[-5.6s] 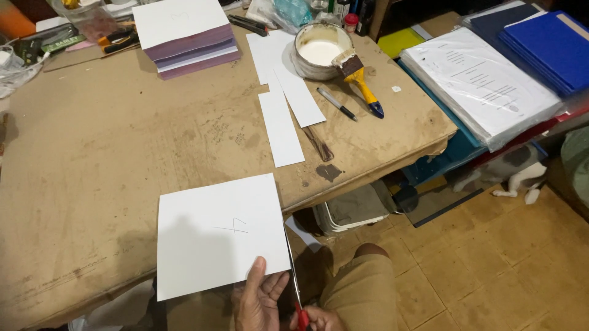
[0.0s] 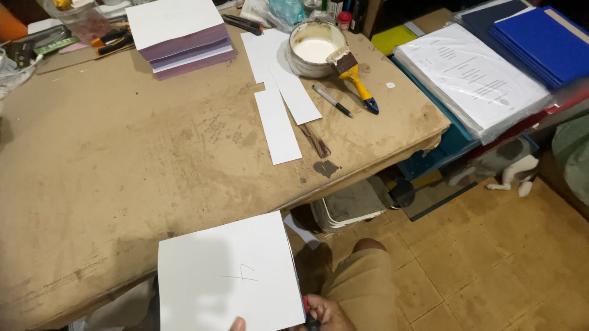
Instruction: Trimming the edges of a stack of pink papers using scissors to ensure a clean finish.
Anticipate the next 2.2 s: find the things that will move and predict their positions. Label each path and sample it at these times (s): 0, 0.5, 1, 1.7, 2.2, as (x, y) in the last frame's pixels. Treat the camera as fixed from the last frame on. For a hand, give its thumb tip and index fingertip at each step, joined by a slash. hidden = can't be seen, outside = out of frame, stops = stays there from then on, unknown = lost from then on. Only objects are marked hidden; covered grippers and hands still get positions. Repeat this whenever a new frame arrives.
pink paper stack with white cover marked 4: hidden hidden (157, 227) (132, 210) (132, 210)
red and black handled scissors: (306, 311) (308, 313) (358, 262) (424, 115) (403, 120)
right hand: outside/(290, 307) (302, 330)/(291, 308) (365, 253)/(356, 252) (420, 112)/(410, 116) (423, 149)/(402, 136)

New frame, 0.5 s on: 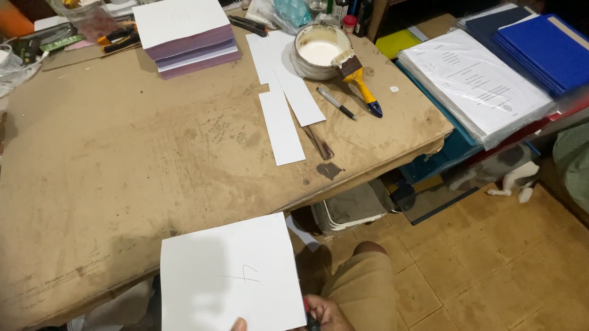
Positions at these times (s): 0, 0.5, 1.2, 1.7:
pink paper stack with white cover marked 4: hidden (159, 225) (135, 208) (135, 208)
red and black handled scissors: (308, 314) (358, 263) (426, 119) (406, 123)
right hand: outside/(291, 308) (366, 255)/(356, 253) (422, 115)/(412, 119) (424, 152)/(405, 139)

